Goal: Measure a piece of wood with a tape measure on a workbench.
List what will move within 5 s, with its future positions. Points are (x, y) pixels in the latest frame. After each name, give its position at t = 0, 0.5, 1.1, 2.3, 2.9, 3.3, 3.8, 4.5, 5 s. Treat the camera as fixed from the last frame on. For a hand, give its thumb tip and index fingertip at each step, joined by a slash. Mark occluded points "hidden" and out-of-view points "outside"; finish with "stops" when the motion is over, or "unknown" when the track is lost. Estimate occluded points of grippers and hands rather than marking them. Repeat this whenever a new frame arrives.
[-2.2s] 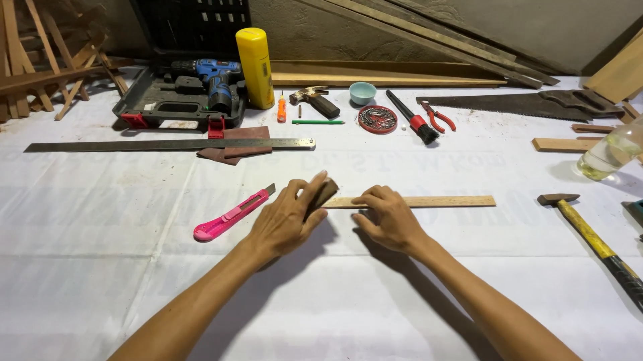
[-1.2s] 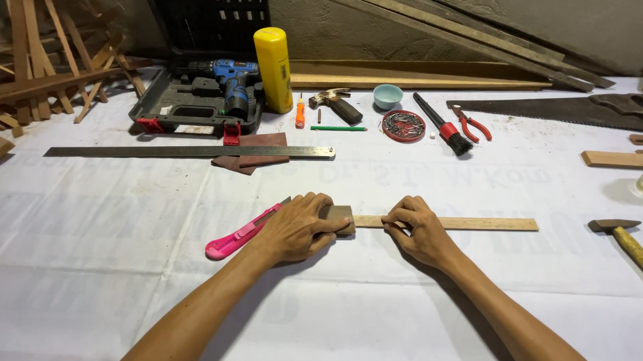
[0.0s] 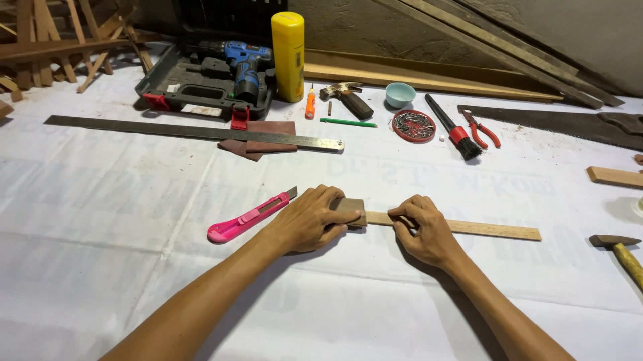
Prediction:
brown sanding block: (347, 213) (350, 206) (321, 217) (361, 214) (356, 204) (362, 207) (361, 206) (337, 206) (365, 210)
left hand: (345, 230)/(358, 217) (348, 226)/(362, 214) (320, 234)/(333, 219) (355, 228)/(371, 216) (348, 220)/(361, 210) (358, 223)/(373, 211) (354, 222)/(370, 213) (334, 221)/(350, 212) (360, 225)/(374, 214)
right hand: (396, 224)/(393, 216) (397, 223)/(392, 215) (396, 221)/(392, 214) (388, 224)/(385, 216) (399, 220)/(395, 214) (396, 220)/(394, 214) (400, 220)/(397, 214) (401, 221)/(406, 214) (386, 221)/(390, 216)

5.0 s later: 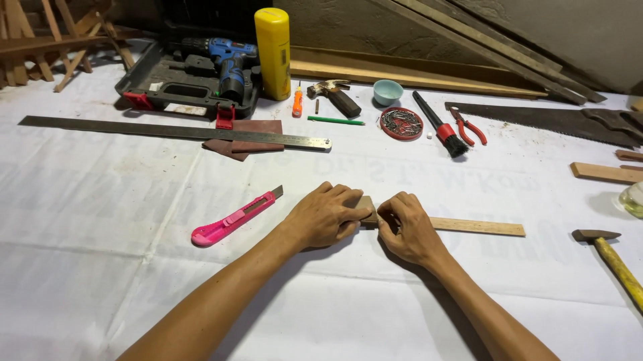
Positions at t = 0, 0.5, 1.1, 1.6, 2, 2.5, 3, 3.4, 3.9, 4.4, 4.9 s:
brown sanding block: (359, 211) (338, 216) (336, 208) (368, 205) (385, 199) (490, 242) (490, 258) (484, 253) (482, 246) stops
left hand: (354, 226)/(367, 215) (335, 233)/(349, 221) (335, 225)/(345, 214) (367, 219)/(379, 208) (385, 219)/(392, 202) (505, 276)/(503, 253) (489, 283)/(500, 268) (488, 283)/(494, 255) (338, 254)/(342, 227) (161, 260)/(148, 232) (3, 292)/outside
right hand: (380, 221)/(384, 216) (396, 222)/(394, 214) (397, 221)/(394, 215) (398, 218)/(395, 205) (415, 224)/(410, 201) (513, 268)/(506, 240) (507, 282)/(510, 267) (502, 279)/(508, 257) (364, 249)/(360, 222) (195, 245)/(179, 217) (50, 241)/(19, 213)

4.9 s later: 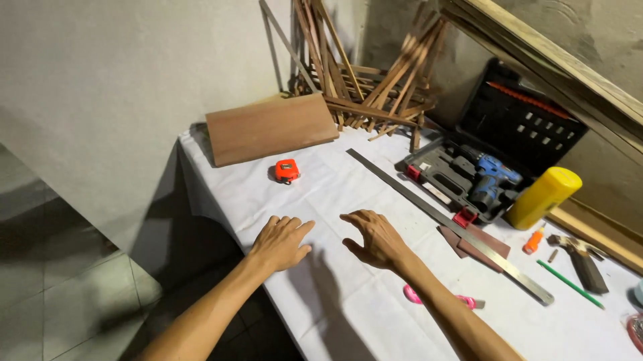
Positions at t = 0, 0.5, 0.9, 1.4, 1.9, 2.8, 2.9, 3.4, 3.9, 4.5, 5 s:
orange tape measure: (286, 170) (286, 170) (290, 164) (294, 167) (343, 156) outside outside outside outside outside outside
left hand: (307, 248)/(310, 221) (283, 202)/(281, 178) (293, 180)/(283, 148) (298, 177)/(294, 153) (347, 168)/(349, 141) outside outside outside outside outside outside
right hand: (346, 242)/(344, 215) (306, 198)/(301, 177) (300, 181)/(299, 151) (303, 175)/(300, 158) (353, 164)/(357, 149) outside outside outside outside outside outside

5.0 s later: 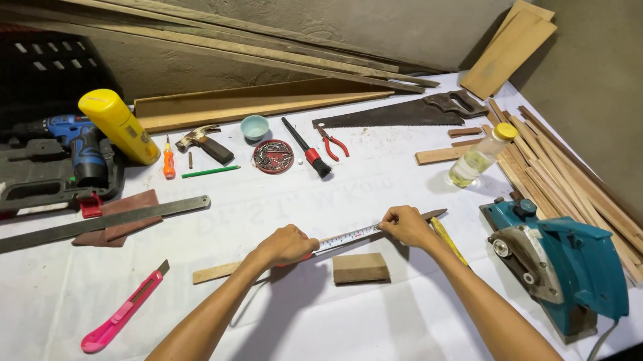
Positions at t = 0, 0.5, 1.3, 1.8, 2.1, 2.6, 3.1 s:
orange tape measure: (296, 254) (281, 256) (244, 261) (206, 269) (170, 277) (167, 277) (172, 272)
left hand: (314, 247)/(299, 259) (299, 255)/(288, 255) (259, 261)/(249, 261) (219, 273)/(210, 269) (184, 279)/(179, 282) (187, 261)/(173, 283) (182, 276)/(186, 270)
right hand: (380, 226)/(386, 230) (376, 229)/(380, 229) (297, 254)/(294, 245) (286, 253)/(286, 252) stops

